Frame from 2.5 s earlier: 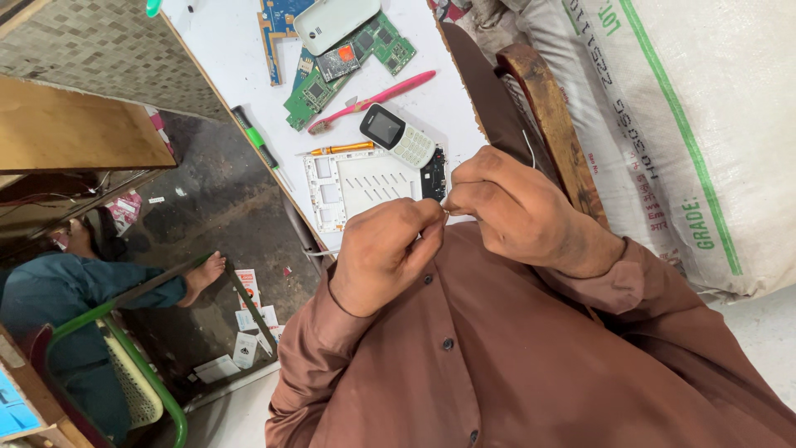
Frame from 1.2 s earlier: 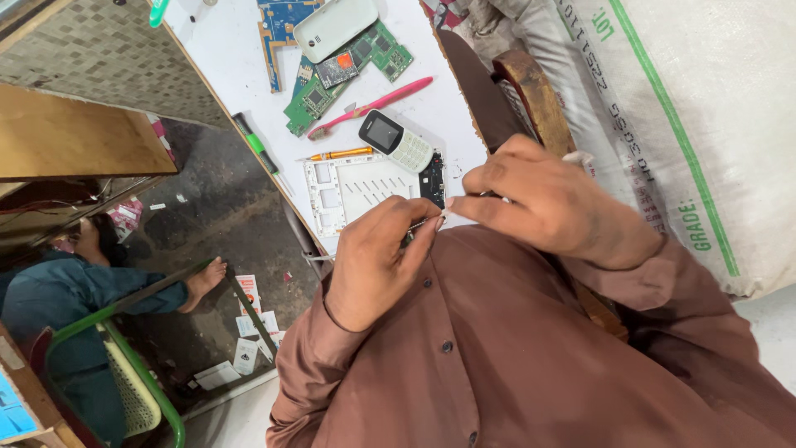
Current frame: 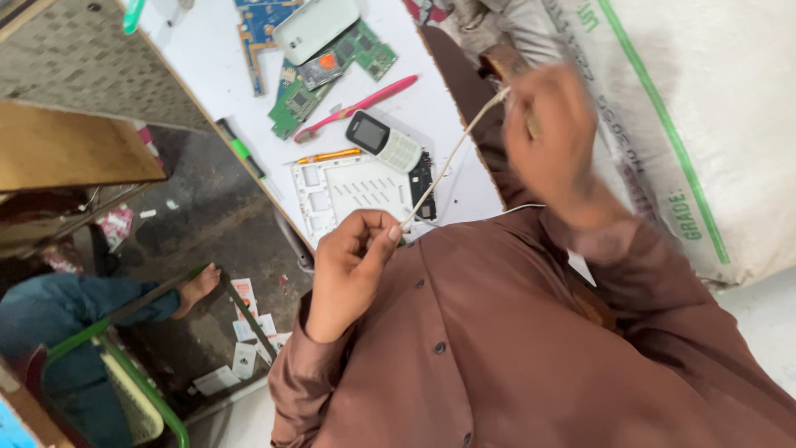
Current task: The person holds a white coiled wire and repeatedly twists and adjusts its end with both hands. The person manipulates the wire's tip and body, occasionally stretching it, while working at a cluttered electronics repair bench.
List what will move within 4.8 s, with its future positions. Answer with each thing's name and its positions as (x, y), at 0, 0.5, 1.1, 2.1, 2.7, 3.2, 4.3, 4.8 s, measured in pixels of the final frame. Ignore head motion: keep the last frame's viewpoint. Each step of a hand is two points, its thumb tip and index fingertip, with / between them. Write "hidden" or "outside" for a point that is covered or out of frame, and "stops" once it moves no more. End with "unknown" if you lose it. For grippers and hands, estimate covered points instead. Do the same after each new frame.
white cable with coiled wrap: (445, 168) (417, 189) (410, 216) (416, 183) (425, 196) (422, 208) (428, 185) (430, 206)
left hand: (397, 230)/(396, 229) (400, 216)/(398, 201) (404, 228)/(404, 210) (407, 216)/(403, 202) (407, 217)/(406, 203) (401, 221)/(414, 202) (403, 204)/(394, 180) (400, 224)/(419, 203)
right hand: (511, 104)/(508, 96) (418, 216)/(417, 207) (424, 215)/(420, 211) (419, 214)/(420, 194) (418, 210)/(430, 204) (423, 201)/(419, 193) (419, 203)/(421, 193) (429, 205)/(420, 194)

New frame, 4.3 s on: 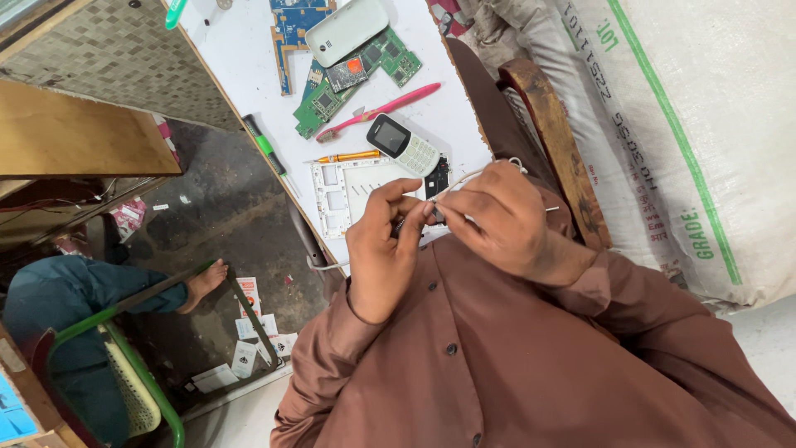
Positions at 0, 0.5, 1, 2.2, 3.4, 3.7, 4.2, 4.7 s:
white cable with coiled wrap: (450, 188) (452, 209) (442, 172) (450, 205) (440, 173) (436, 171) (428, 148) (434, 141)
left hand: (424, 206)/(417, 182) (421, 225)/(442, 204) (411, 197)/(421, 188) (436, 221)/(441, 196) (389, 206)/(384, 204) (378, 208)/(373, 203) (371, 209)/(367, 197) (367, 197)/(362, 186)
right hand: (441, 205)/(445, 195) (450, 207)/(441, 197) (444, 210)/(442, 187) (454, 201)/(443, 191) (481, 148)/(487, 134) (505, 150)/(482, 136) (490, 125)/(489, 83) (518, 162)/(507, 121)

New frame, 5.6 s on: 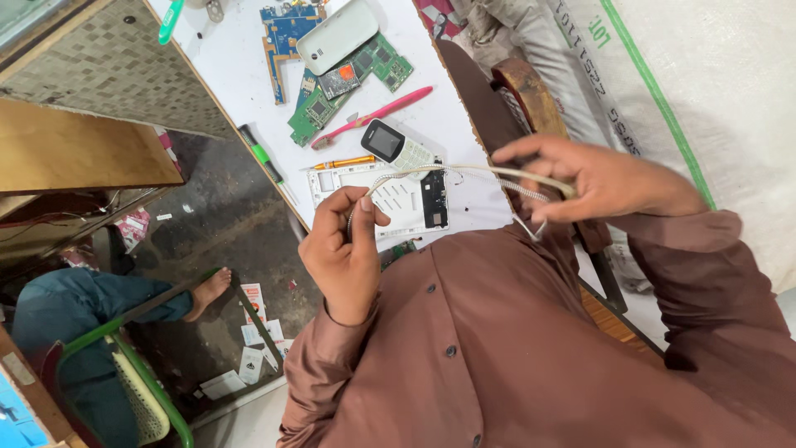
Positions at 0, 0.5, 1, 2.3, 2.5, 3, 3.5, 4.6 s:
white cable with coiled wrap: (448, 168) (467, 148) (457, 206) (431, 186) (443, 176) (436, 144) (448, 210) (452, 175)
left hand: (364, 200)/(363, 191) (376, 202)/(371, 194) (404, 224)/(408, 219) (350, 198)/(350, 193) (345, 193)/(344, 186) (352, 193)/(351, 188) (388, 220)/(393, 213) (396, 212)/(400, 213)
right hand: (537, 216)/(494, 157) (569, 166)/(547, 115) (499, 161)/(491, 138) (502, 199)/(499, 205) (550, 201)/(509, 225) (589, 199)/(578, 188) (536, 124)/(533, 130) (514, 83)/(533, 31)

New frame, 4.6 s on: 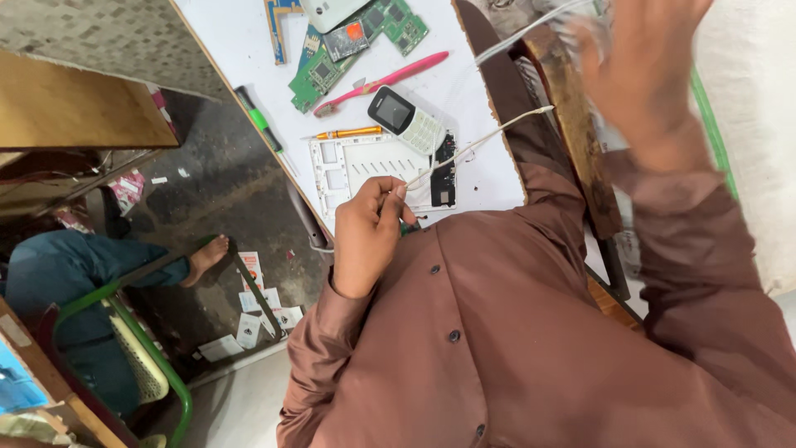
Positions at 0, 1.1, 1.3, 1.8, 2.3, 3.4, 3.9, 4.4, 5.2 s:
white cable with coiled wrap: (463, 152) (438, 208) (438, 208) (443, 213) (437, 186) (442, 199) (453, 193) (466, 188) (453, 145)
left hand: (401, 189)/(405, 189) (424, 197)/(439, 208) (430, 210)/(431, 205) (438, 227)/(433, 211) (409, 198)/(415, 191) (436, 216)/(436, 198) (421, 203)/(425, 198) (398, 205)/(404, 201) (430, 170)/(442, 165)
right hand: (540, 51)/outside (454, 211)/(444, 200) (452, 213)/(448, 201) (454, 207)/(442, 191) (461, 199)/(461, 191) (455, 195)/(447, 183) (487, 124)/(475, 116) (551, 101)/(564, 90) (444, 166)/(439, 148)

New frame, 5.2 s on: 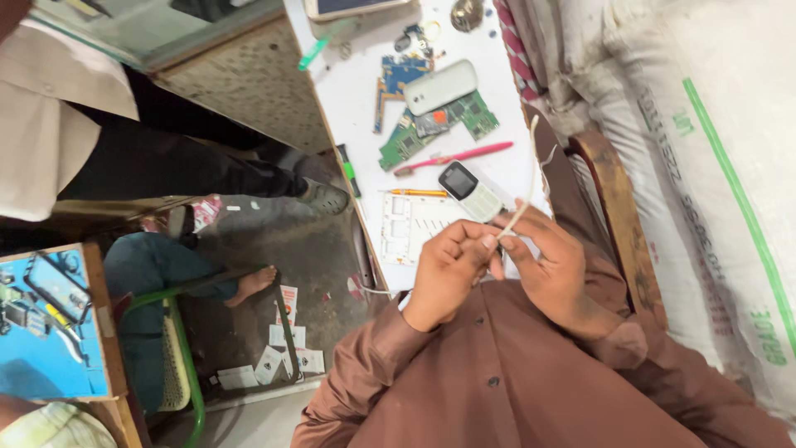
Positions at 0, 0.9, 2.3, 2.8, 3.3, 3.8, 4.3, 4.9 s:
white cable with coiled wrap: (512, 221) (515, 242) (506, 214) (505, 234) (513, 252) (501, 225) (499, 229) (499, 241)
left hand: (489, 239)/(499, 237) (501, 255)/(507, 244) (469, 235)/(482, 232) (485, 247)/(487, 239) (486, 267)/(499, 256) (412, 230)/(415, 225) (459, 231)/(470, 235) (485, 263)/(484, 253)
right hand: (503, 237)/(500, 222) (523, 238)/(521, 233) (505, 251)/(505, 230) (501, 249)/(508, 239) (517, 244)/(510, 232) (562, 247)/(560, 242) (513, 264)/(519, 241) (499, 256)/(498, 247)

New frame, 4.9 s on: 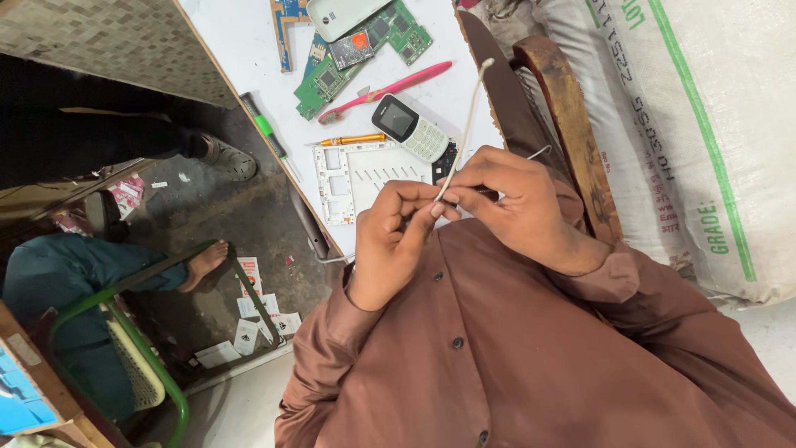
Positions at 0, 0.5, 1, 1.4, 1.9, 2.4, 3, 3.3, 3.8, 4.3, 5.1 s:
white cable with coiled wrap: (449, 178) (457, 192) (466, 203) (462, 173) (476, 164) (451, 175) (436, 200) (445, 208) (459, 209) (448, 160) (450, 198)
left hand: (436, 205)/(434, 194) (447, 200)/(444, 190) (440, 222)/(456, 207) (366, 182)/(367, 177) (413, 184)/(411, 177) (418, 186)/(425, 192) (423, 194)/(432, 202) (431, 209)/(427, 206) (433, 221)/(439, 207) (420, 192)/(430, 185) (445, 212)/(441, 196)
right hand: (451, 195)/(448, 185) (464, 199)/(467, 188) (471, 196)/(460, 193) (496, 181)/(478, 181) (654, 118)/(634, 121) (479, 187)/(478, 154) (448, 205)/(442, 196) (447, 209)/(445, 199) (459, 206)/(449, 204) (449, 200)/(449, 176) (456, 193)/(455, 184)

